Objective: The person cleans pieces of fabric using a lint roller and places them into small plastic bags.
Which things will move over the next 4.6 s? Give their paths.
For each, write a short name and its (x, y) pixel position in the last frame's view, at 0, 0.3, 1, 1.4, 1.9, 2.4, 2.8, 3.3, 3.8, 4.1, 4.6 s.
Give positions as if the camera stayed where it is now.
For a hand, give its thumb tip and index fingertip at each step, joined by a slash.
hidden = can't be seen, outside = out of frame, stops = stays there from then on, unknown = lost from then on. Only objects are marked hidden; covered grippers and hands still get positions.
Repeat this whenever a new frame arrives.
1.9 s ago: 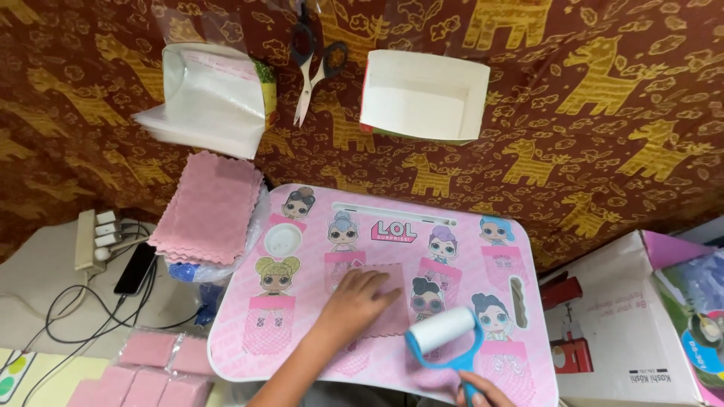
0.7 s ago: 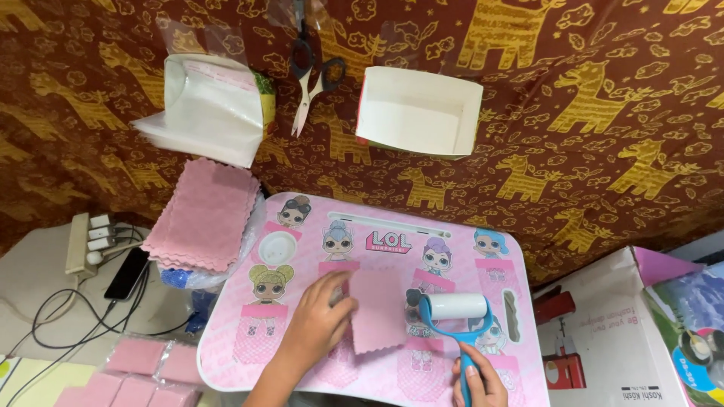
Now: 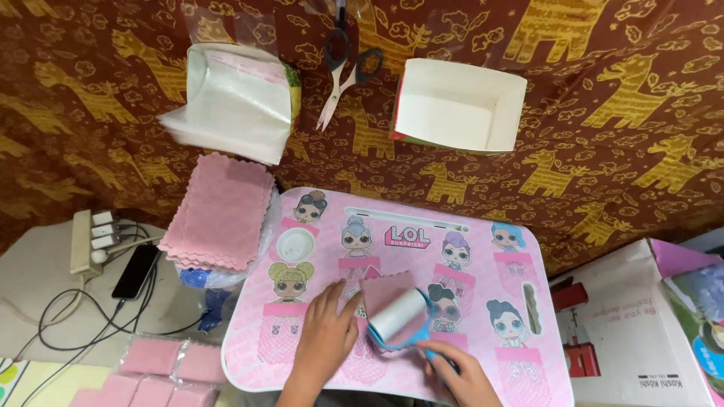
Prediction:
blue lint roller with white roll: (399, 318) (370, 281) (404, 306) (408, 296) (397, 308) (392, 305) (415, 335) (409, 294) (401, 310) (386, 282) (421, 334)
left hand: (354, 321)/(359, 291) (335, 318)/(338, 282) (370, 336)/(364, 297) (371, 337)/(364, 295) (368, 339)/(353, 286) (370, 339)/(352, 279) (371, 338)/(361, 292) (370, 338)/(360, 291) (371, 341)/(352, 283) (371, 340)/(349, 281) (356, 323)/(362, 296)
right hand: (432, 358)/(417, 345) (397, 309)/(380, 300) (413, 358)/(408, 332) (417, 347)/(413, 319) (424, 351)/(410, 332) (419, 349)/(406, 330) (427, 395)/(420, 369) (421, 342)/(415, 317) (433, 354)/(418, 337) (411, 318)/(394, 302) (461, 374)/(444, 360)

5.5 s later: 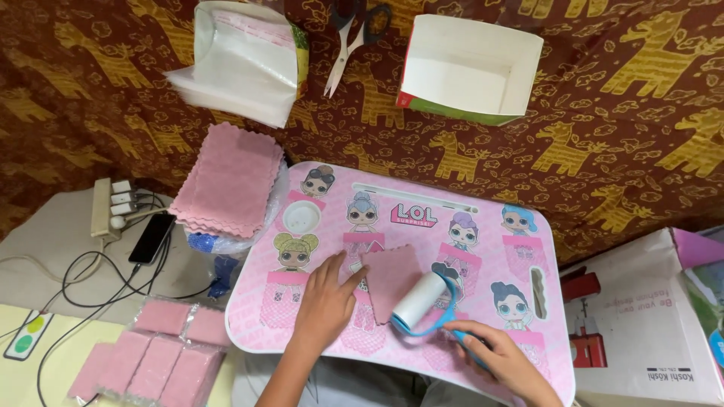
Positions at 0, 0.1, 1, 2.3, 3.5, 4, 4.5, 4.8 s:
blue lint roller with white roll: (423, 303) (408, 289) (419, 315) (400, 258) (389, 260) (427, 315) (387, 286) (431, 318)
left hand: (352, 292)/(364, 266) (353, 291)/(361, 263) (350, 290)/(363, 265) (348, 292)/(357, 259) (346, 290)/(350, 254) (349, 291)/(360, 265) stops
right hand: (464, 337)/(443, 326) (443, 321)/(425, 311) (442, 372)/(430, 349) (417, 296)/(403, 278) (408, 296)/(394, 283) (462, 354)/(445, 345) (425, 312)/(405, 308) (470, 352)/(452, 343)

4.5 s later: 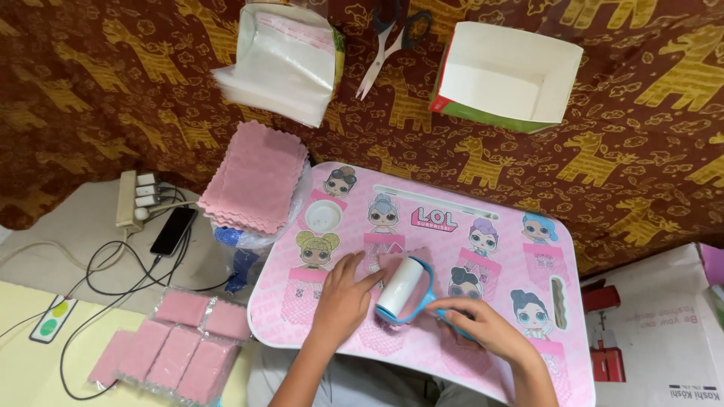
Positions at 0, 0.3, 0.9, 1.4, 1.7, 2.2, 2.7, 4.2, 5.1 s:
blue lint roller with white roll: (404, 288) (446, 322) (394, 257) (430, 313) (431, 309) (429, 273) (485, 293) (494, 96) (494, 96)
pink cloth with scalloped edges: (405, 285) (405, 285) (405, 285) (405, 285) (405, 285) (405, 285) (405, 285) (412, 290) (418, 294)
left hand: (369, 291)/(383, 272) (368, 290)/(384, 270) (359, 288)/(365, 254) (370, 290)/(382, 266) (370, 291)/(383, 266) (372, 290)/(384, 264) (376, 289)/(387, 265) (383, 270)/(375, 253) (401, 273)/(407, 259)
right hand: (447, 316)/(426, 311) (490, 358)/(471, 348) (421, 285)/(404, 277) (461, 364)/(447, 346) (445, 370)/(436, 342) (439, 321)/(433, 293) (502, 373)/(515, 340) (442, 299)/(429, 278) (446, 274)/(437, 259)

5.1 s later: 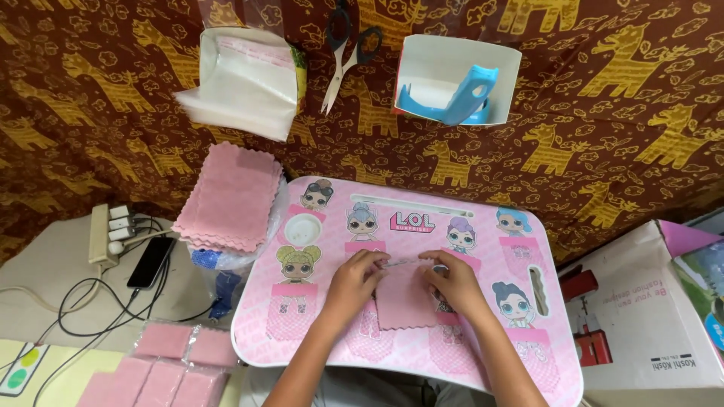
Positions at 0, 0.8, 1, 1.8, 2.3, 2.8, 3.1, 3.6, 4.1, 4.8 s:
blue lint roller with white roll: (446, 105) (446, 105) (446, 105) (446, 105) (446, 105) (446, 105) (446, 105) (433, 88) (546, 103) (411, 295)
pink cloth with scalloped edges: (405, 294) (411, 302) (411, 303) (412, 309) (413, 310) (405, 304) (408, 304) (403, 300) stops
left hand: (386, 275)/(391, 261) (386, 286)/(392, 278) (382, 299)/(388, 289) (378, 318)/(380, 315) (378, 326)/(381, 316) (374, 294)/(390, 276) (373, 289)/(390, 272) (372, 282)/(386, 270) (367, 285)/(382, 270) (365, 287)/(383, 273)
right hand: (430, 272)/(420, 258) (434, 296)/(433, 285) (437, 314)/(432, 302) (432, 333)/(430, 326) (441, 343)/(432, 329) (409, 369)/(396, 341) (426, 296)/(411, 268) (490, 87)/(474, 83) (595, 183)/(626, 166) (447, 338)/(438, 314)

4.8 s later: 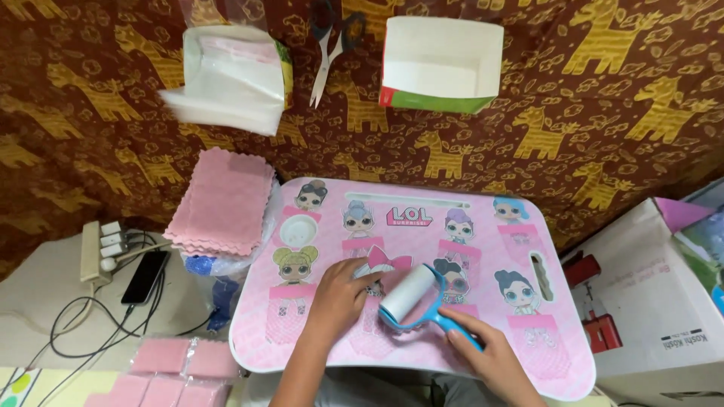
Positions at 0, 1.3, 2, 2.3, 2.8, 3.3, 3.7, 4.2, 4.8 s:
blue lint roller with white roll: (411, 296) (429, 296) (428, 297) (396, 286) (415, 291) (422, 296) (396, 286) (433, 322) (427, 304)
right hand: (450, 336)/(439, 312) (483, 309)/(466, 293) (479, 310)/(461, 294) (446, 299)/(429, 283) (465, 309)/(447, 290) (474, 315)/(455, 296) (444, 302)/(427, 286) (470, 392)/(460, 360) (451, 370)/(447, 337)

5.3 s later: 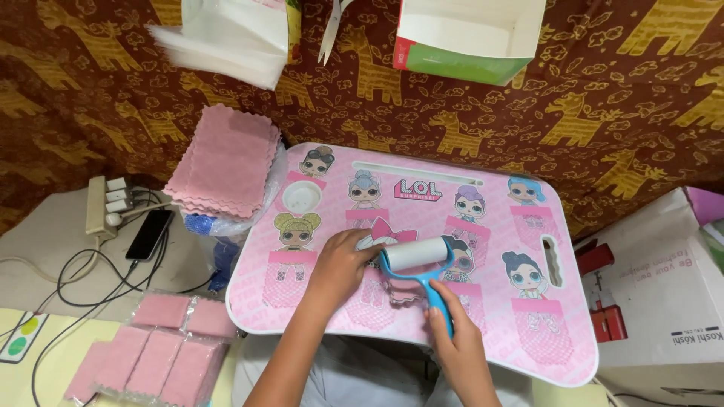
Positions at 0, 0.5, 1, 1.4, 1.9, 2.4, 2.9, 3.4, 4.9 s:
blue lint roller with white roll: (416, 259) (435, 299) (421, 269) (434, 295) (420, 262) (400, 256) (407, 260) (425, 270) (434, 295)
right hand: (433, 314)/(430, 286) (460, 370)/(458, 336) (443, 328)/(440, 298) (475, 352)/(462, 325) (478, 281)/(457, 266) (456, 277)/(436, 260) (462, 284)/(442, 265) (482, 298)/(461, 279) (468, 358)/(459, 328)

